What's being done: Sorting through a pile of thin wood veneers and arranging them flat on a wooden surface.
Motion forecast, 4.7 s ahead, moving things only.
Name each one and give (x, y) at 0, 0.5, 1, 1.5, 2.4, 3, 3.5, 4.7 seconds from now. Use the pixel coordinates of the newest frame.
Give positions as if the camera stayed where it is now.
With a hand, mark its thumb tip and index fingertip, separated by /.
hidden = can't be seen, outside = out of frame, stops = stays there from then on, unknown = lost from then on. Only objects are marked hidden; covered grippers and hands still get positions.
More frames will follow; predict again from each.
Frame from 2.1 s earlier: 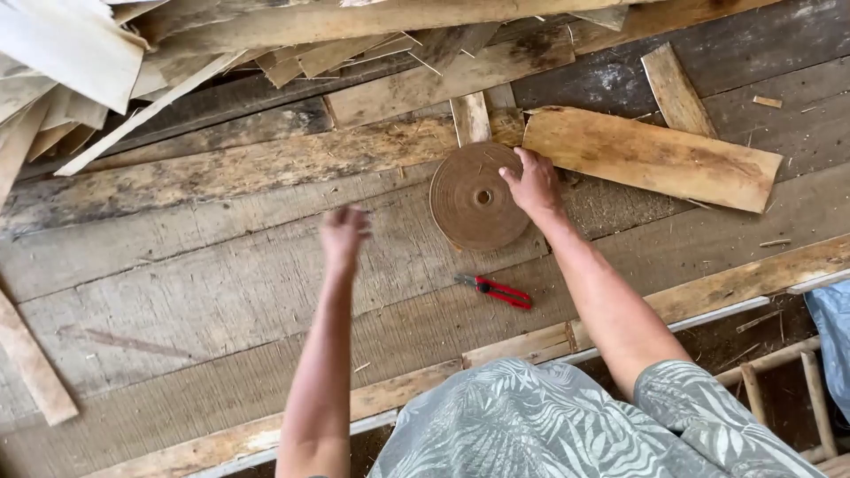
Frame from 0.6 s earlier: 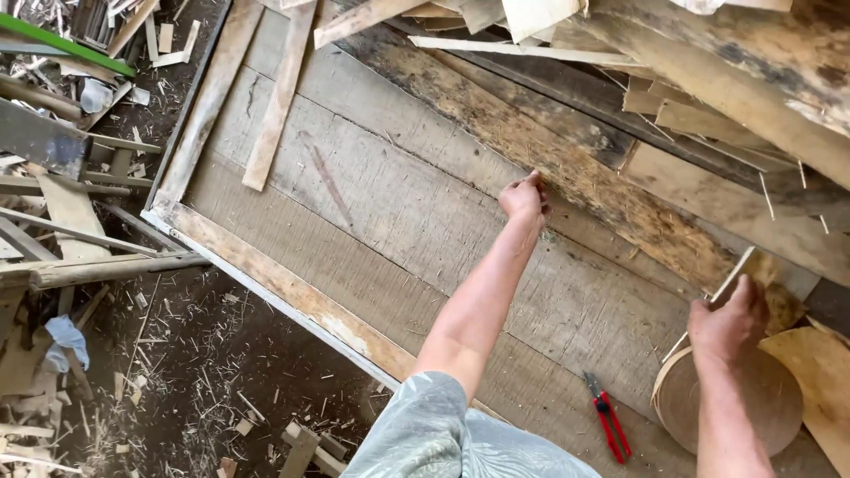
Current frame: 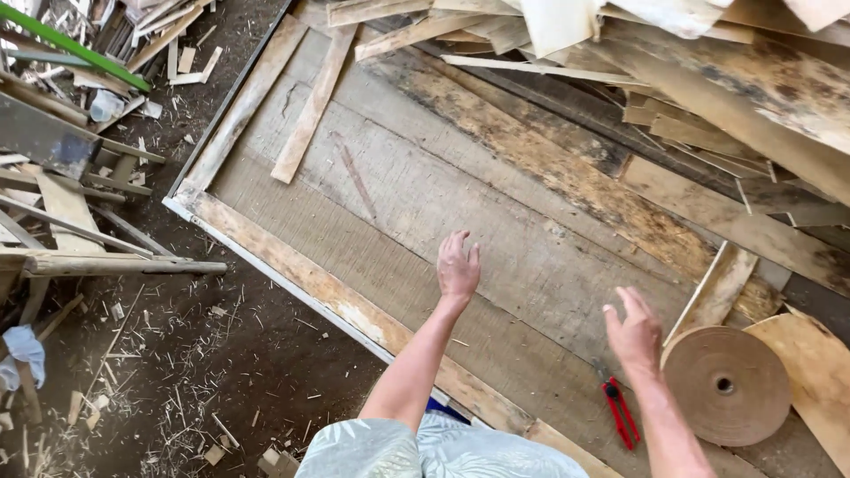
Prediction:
narrow pale veneer strip: (315, 101) (302, 92) (282, 84) (332, 141) outside outside outside hidden
left hand: (474, 245)/(468, 232) (320, 170)/(294, 155) (276, 163)/(276, 170) (311, 240)/(326, 240) (370, 190)/(347, 163) (365, 189)/(343, 163) stops
right hand: (609, 310)/(618, 289) (450, 305)/(454, 293) (390, 265)/(393, 253) (331, 219)/(333, 221) (406, 16)/(412, 24) (402, 3)/(401, 10) outside (563, 15)/(565, 12)

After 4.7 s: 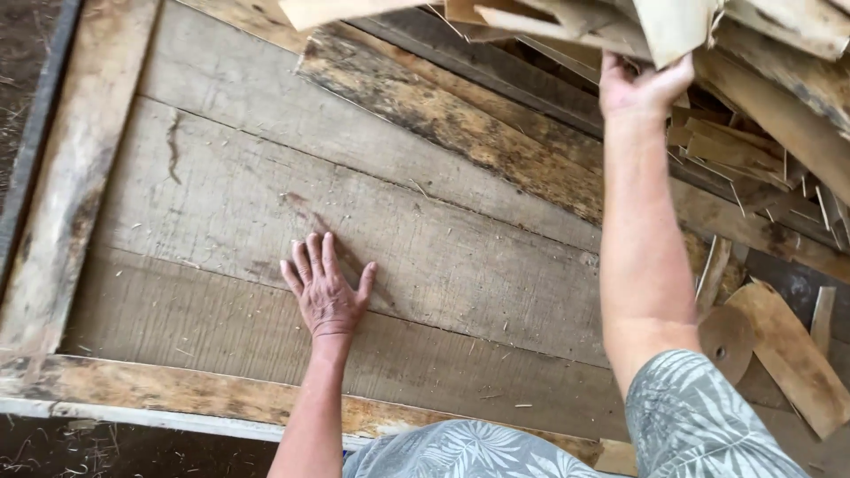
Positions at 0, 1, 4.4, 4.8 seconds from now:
right hand: (688, 42)/(663, 26) (528, 17)/(502, 34) (7, 198)/(62, 168) (18, 202)/(74, 174)

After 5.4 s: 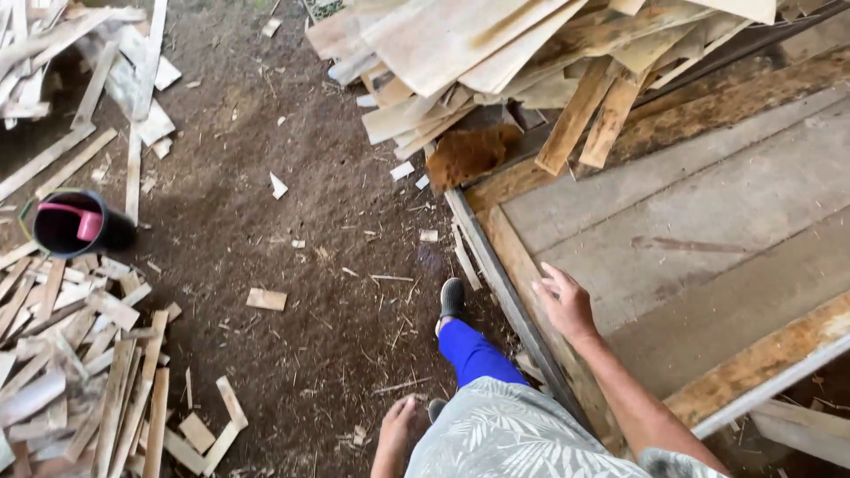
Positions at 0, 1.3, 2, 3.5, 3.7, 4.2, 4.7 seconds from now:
wide veneer sheet with a knot hole: (458, 29) outside (581, 1) (688, 174) (675, 190) (708, 243) (731, 280)
left hand: (413, 396)/(415, 392) (438, 98)/(430, 111) (427, 116)/(426, 120) (498, 215)/(505, 218) (492, 228)/(497, 231) (535, 303)/(541, 299) (549, 320)/(553, 318)
right hand: (535, 283)/(541, 263) (543, 28)/(551, 35) (564, 42)/(577, 51) (656, 276)/(667, 269) (645, 293)/(656, 292) (680, 345)/(695, 359) (684, 385)/(691, 392)

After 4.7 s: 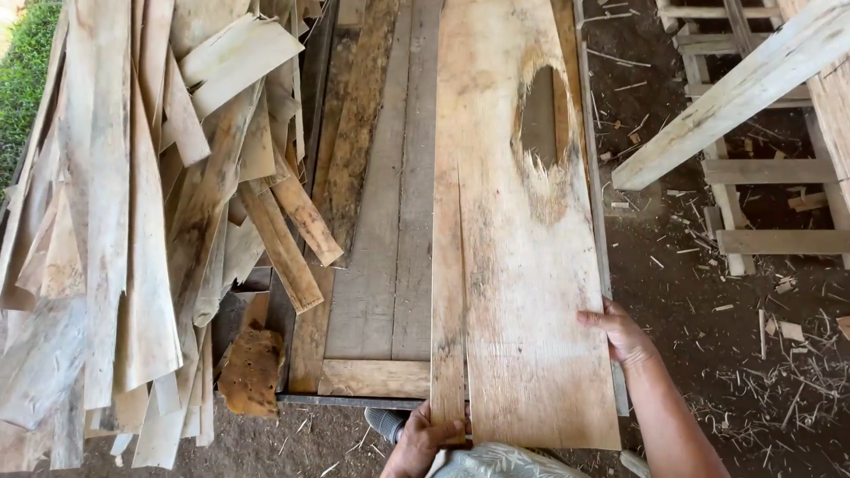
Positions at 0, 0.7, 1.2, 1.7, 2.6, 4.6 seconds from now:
wide veneer sheet with a knot hole: (511, 219) (415, 287) (434, 309) (473, 255) (504, 225) (512, 282)
left hand: (462, 426)/(464, 410) (264, 464)/(291, 431) unknown
right hand: (580, 314)/(590, 293) (467, 332)/(475, 301) (491, 356)/(490, 338) (540, 274)/(543, 257) (563, 236)/(563, 227) unknown

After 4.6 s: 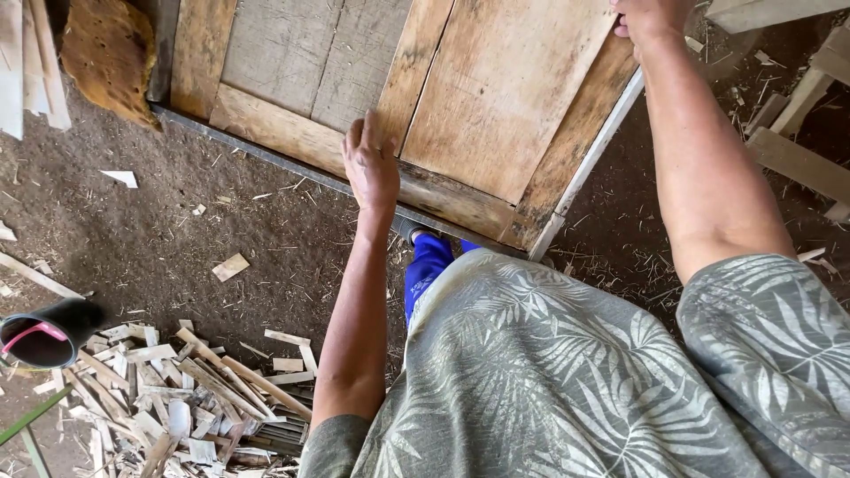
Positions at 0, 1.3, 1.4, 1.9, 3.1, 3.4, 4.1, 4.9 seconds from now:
wide veneer sheet with a knot hole: (498, 66) outside outside outside outside outside outside outside
left hand: (390, 142)/(371, 115) (404, 145)/(380, 113) (405, 146)/(380, 113) (407, 145)/(380, 116) (408, 150)/(378, 116) (408, 146)/(367, 115) (457, 111)/(456, 110) (397, 105)/(403, 109)

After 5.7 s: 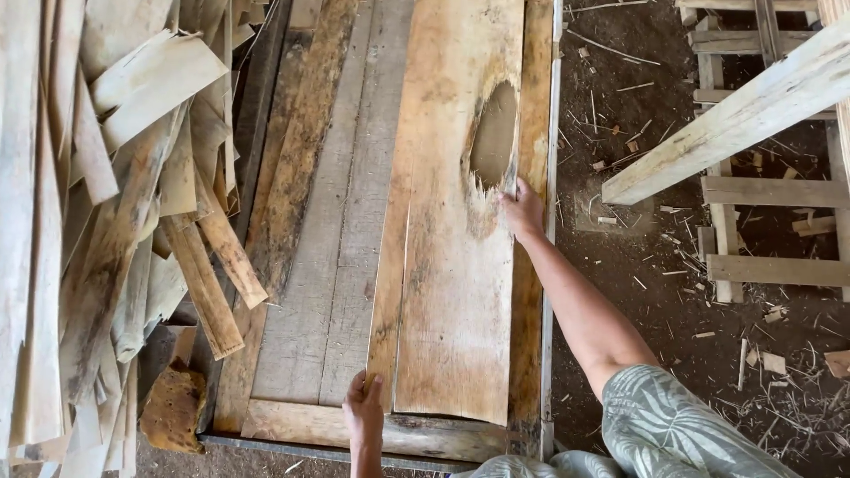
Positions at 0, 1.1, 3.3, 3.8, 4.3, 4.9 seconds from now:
wide veneer sheet with a knot hole: (452, 206) (458, 206) (459, 331) (456, 330) (453, 330) (445, 217)
left hand: (379, 376)/(383, 385) (385, 370)/(383, 392) (389, 386)/(378, 378) (406, 389)/(380, 362) (418, 392)/(397, 363) (402, 388)/(385, 359)
right hand: (500, 198)/(518, 177) (512, 206)/(519, 206) unknown

